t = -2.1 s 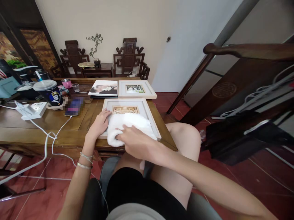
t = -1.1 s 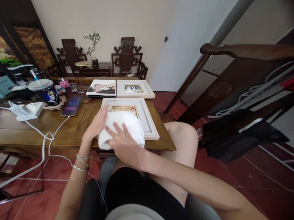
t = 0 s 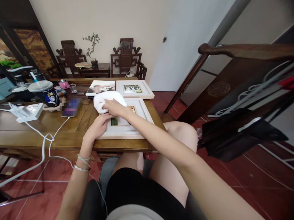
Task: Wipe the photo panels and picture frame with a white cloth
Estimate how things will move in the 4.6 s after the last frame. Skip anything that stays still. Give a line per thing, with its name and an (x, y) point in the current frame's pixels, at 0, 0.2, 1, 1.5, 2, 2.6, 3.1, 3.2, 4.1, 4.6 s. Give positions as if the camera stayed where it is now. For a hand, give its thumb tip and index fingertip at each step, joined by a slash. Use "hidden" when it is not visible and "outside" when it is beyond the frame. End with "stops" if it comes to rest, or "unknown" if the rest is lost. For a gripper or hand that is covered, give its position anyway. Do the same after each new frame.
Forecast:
white cloth: (109, 101) (117, 98) (152, 111) (142, 89) (141, 109) (138, 105) (142, 118) (143, 125) (140, 112) (136, 114)
left hand: (108, 119)/(116, 117) (107, 119)/(115, 115) (103, 122)/(113, 115) (102, 121)/(113, 116) (102, 121)/(112, 116) (102, 121)/(113, 116) (104, 119)/(110, 113) (105, 119)/(109, 113) stops
right hand: (109, 109)/(104, 112) (115, 107)/(110, 108) (150, 119)/(143, 122) (152, 102)/(142, 101) (141, 120)/(133, 120) (136, 115)/(127, 110) (142, 128)/(131, 129) (146, 135)/(134, 137) (136, 124)/(127, 122) (133, 126)/(122, 122)

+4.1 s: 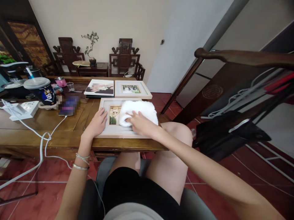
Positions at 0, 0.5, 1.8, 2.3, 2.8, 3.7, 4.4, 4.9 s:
white cloth: (139, 112) (135, 114) (128, 101) (130, 128) (126, 104) (139, 120) (137, 124) (146, 103)
right hand: (135, 124)/(126, 122) (132, 126)/(121, 122) (125, 113)/(116, 110) (138, 137)/(123, 142) (124, 114)/(113, 111) (141, 132)/(130, 138) (138, 137)/(126, 141) (143, 113)/(134, 111)

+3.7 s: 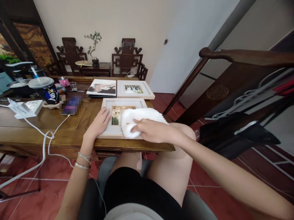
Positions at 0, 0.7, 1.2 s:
white cloth: (142, 120) (140, 124) (149, 103)
right hand: (143, 132)/(132, 138) (140, 138)/(128, 141) (145, 113)/(136, 111)

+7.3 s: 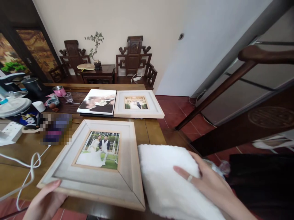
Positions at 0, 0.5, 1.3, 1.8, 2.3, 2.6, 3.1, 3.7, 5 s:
white cloth: (172, 180) (166, 174) (156, 162) (156, 158) (156, 148) (156, 145) (153, 145) (145, 138) (110, 128)
white picture frame with green lawn wedding photo: (99, 153) (119, 152) (118, 152) (117, 154) (117, 155) (117, 155) (118, 153) (118, 149) (117, 151)
left hand: (63, 182)/(63, 163) (88, 174)/(96, 168) (82, 169)/(85, 153) (88, 164)/(98, 150) (91, 162)/(98, 148) (95, 157)/(99, 144) (96, 150)/(100, 139) (96, 146)/(100, 139) (91, 147)/(101, 137)

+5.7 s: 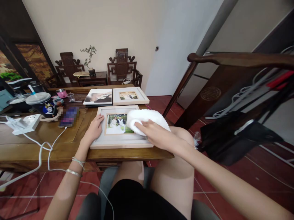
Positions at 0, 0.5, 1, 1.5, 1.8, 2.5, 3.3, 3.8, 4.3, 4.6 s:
white cloth: (147, 120) (142, 112) (144, 121) (120, 131) (143, 129) (138, 111) (136, 108) (140, 130) (134, 108) (137, 117)
right hand: (152, 133)/(137, 130) (143, 122)/(132, 116) (147, 133)/(132, 130) (119, 145)/(104, 142) (147, 146)/(132, 144) (137, 122)/(128, 119) (136, 119)/(125, 112) (147, 143)/(129, 140) (135, 115)/(124, 112) (141, 127)/(127, 123)

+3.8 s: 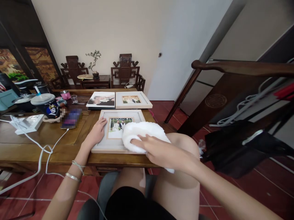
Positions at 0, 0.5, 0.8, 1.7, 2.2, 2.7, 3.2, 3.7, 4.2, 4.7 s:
white cloth: (144, 136) (137, 112) (140, 122) (138, 116) (140, 130) (137, 108) (138, 136) (136, 113) (134, 136) (132, 110)
right hand: (151, 149)/(132, 145) (138, 119)/(127, 116) (144, 132)/(130, 128) (140, 126)/(127, 121) (143, 145)/(126, 135) (136, 117)/(127, 114) (146, 150)/(127, 147) (136, 123)/(124, 118) (140, 150)/(120, 147) (131, 120)/(120, 115)

